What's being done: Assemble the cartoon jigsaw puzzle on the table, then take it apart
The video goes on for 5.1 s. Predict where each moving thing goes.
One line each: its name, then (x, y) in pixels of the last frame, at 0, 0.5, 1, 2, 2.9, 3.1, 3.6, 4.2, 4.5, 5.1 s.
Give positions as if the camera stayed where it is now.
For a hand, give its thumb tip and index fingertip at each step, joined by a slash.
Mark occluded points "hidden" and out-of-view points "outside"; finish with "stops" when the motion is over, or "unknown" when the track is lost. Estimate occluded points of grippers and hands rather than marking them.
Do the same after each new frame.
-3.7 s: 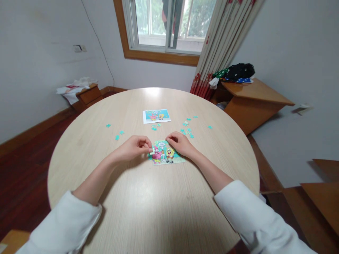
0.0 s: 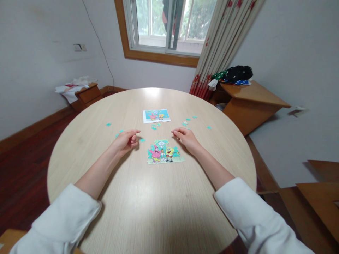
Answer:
left hand: (139, 132)/(139, 132) (134, 124)/(145, 127) (130, 124)/(137, 125) (125, 126)/(117, 130) (119, 126)/(112, 129) (118, 126)/(113, 128) (118, 128)/(115, 128) (115, 134)/(116, 127) (114, 133)/(117, 126) (124, 133)/(126, 128)
right hand: (172, 131)/(172, 133) (182, 122)/(174, 124) (184, 122)/(182, 127) (195, 128)/(191, 127) (188, 131)/(185, 128) (188, 131)/(186, 128) (189, 130)/(186, 128) (181, 133)/(180, 127) stops

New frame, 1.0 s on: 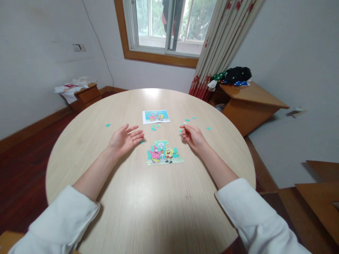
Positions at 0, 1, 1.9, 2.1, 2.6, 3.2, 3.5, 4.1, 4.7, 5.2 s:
left hand: (130, 125)/(137, 126) (125, 127)/(117, 131) (119, 127)/(112, 130) (118, 127)/(113, 129) (117, 129)/(115, 129) (115, 135)/(115, 128) (113, 134)/(116, 127) (123, 134)/(126, 129) (118, 129)/(112, 124) (124, 129)/(121, 126)
right hand: (184, 123)/(181, 127) (195, 129)/(191, 127) (188, 132)/(185, 129) (188, 132)/(185, 129) (188, 131)/(186, 129) (181, 134)/(180, 128) (182, 132)/(181, 128) (182, 132)/(180, 129) (203, 126)/(209, 122) (190, 122)/(196, 117)

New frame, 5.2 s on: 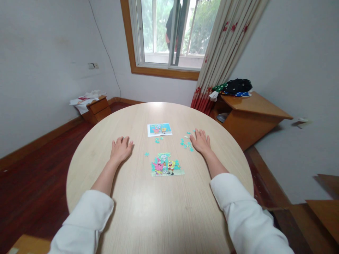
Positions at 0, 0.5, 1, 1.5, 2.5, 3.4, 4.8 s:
left hand: (131, 142)/(128, 138) (133, 143)/(131, 140) (134, 144)/(132, 139) (136, 144)/(133, 140) (151, 149)/(148, 142) (157, 145)/(159, 140) (153, 139)/(156, 137)
right hand: (191, 135)/(196, 130) (189, 133)/(192, 130) (188, 133)/(190, 131) (185, 136)/(187, 131) (172, 145)/(175, 137) (167, 147)/(166, 139) (169, 144)/(165, 139)

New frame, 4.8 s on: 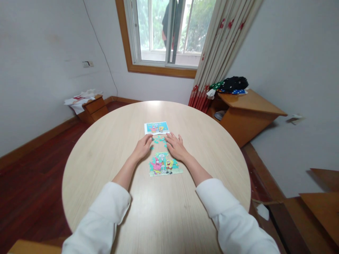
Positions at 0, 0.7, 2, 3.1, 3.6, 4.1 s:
right hand: (167, 144)/(163, 138) (163, 139)/(164, 139) (167, 135)/(167, 139) stops

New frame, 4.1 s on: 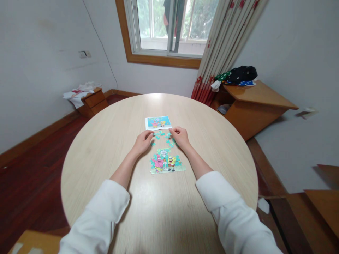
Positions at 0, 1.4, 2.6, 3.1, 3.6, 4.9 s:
turquoise jigsaw piece: (170, 131) (158, 142) (151, 154) stops
right hand: (169, 129)/(172, 135) (154, 138)/(160, 144) (150, 152)/(154, 155) (149, 153)/(153, 155) stops

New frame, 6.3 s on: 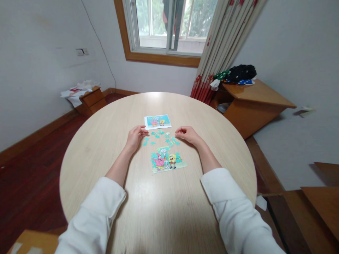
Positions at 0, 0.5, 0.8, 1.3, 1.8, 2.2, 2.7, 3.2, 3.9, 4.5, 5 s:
turquoise jigsaw piece: (173, 140) (173, 141) (172, 141) (172, 141) (172, 140) (171, 139) (172, 140) (171, 139) (153, 148) (155, 151) (155, 151)
right hand: (174, 136)/(176, 134) (174, 143)/(173, 139) (173, 143)/(171, 141) (173, 143)/(171, 142) (174, 141)/(170, 141) (173, 141)/(170, 139) (173, 141)/(172, 140) (173, 142)/(171, 140) (152, 148)/(154, 147) (154, 150)/(154, 149) (155, 149)/(154, 150)

